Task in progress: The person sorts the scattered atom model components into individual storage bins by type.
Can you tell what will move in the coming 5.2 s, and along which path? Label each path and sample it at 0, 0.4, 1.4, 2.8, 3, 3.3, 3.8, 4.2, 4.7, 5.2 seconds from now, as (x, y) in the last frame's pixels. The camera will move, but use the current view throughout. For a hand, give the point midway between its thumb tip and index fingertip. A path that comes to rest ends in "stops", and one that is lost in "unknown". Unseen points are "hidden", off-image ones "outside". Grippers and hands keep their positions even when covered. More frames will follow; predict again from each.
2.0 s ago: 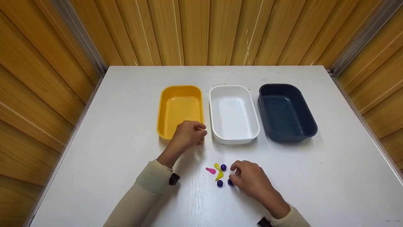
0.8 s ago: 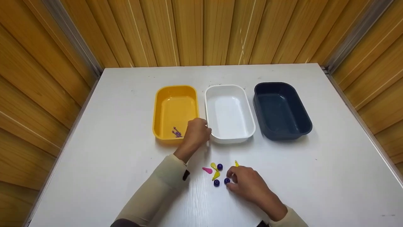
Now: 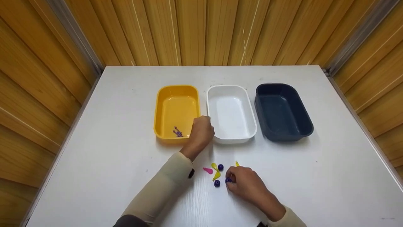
purple atom ball: (228, 180) (229, 179) (236, 162) (238, 134) (212, 101) stops
right hand: (230, 185) (232, 183) (240, 167) (244, 137) (245, 139) (241, 148) (234, 157) (230, 162) (225, 167) (223, 169)

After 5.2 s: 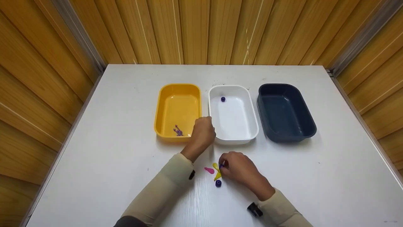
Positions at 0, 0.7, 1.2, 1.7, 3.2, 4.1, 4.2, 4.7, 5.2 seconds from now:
purple atom ball: (222, 166) (224, 163) (231, 151) (237, 140) (216, 128) stops
right hand: (225, 170) (228, 167) (235, 155) (241, 143) (247, 138) (240, 151) (237, 154) (228, 171) (221, 183)

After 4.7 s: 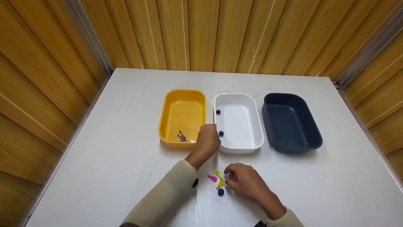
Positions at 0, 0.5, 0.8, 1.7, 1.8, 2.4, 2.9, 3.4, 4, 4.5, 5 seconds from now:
purple atom ball: (221, 192) (220, 192) (221, 191) (225, 182) (226, 178) (234, 159) (239, 150) (247, 141) (246, 144) (239, 147) (239, 147)
left hand: (220, 137) (220, 137) (221, 136) (219, 137) (218, 137) (219, 136) (220, 135) (220, 137) (220, 137) (219, 136) (222, 160)
right hand: (231, 180) (224, 192) (223, 195) (228, 186) (230, 182) (238, 163) (244, 153) (252, 143) (253, 142) (263, 144) (281, 143)

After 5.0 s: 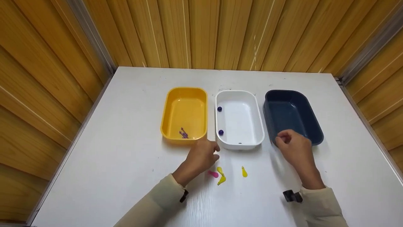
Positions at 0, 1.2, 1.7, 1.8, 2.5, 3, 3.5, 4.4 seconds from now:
pink teardrop orbital piece: (214, 174) (216, 173) (217, 173) (217, 173) (223, 168) (236, 161) (254, 151) (270, 138)
left hand: (223, 156) (217, 175) (217, 176) (218, 175) (224, 173) (237, 166) (255, 154) (272, 142)
right hand: (282, 139) (328, 137) (325, 137) stops

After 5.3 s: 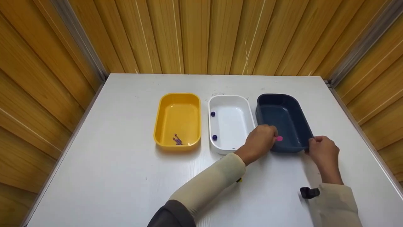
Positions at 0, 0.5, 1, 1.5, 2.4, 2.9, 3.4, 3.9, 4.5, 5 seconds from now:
yellow teardrop orbital piece: (215, 176) (215, 176) (215, 176) (215, 176) (215, 176) (217, 178) (217, 177) (218, 176) (222, 174) (230, 171)
left hand: (279, 140) (276, 141) (270, 148) (257, 157) (224, 171) (219, 175) (220, 177) (219, 178) (222, 175) (231, 173)

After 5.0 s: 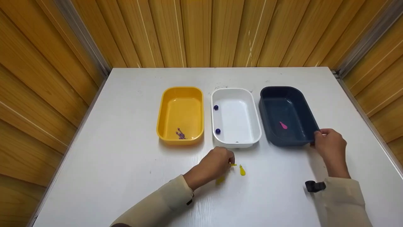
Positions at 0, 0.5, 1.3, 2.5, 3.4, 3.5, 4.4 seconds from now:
yellow teardrop orbital piece: (233, 165) (243, 165) (253, 163) (270, 154) (279, 144) (280, 142) hidden
left hand: (234, 167) (245, 167) (255, 165) (271, 156) (281, 146) (282, 145) (288, 134)

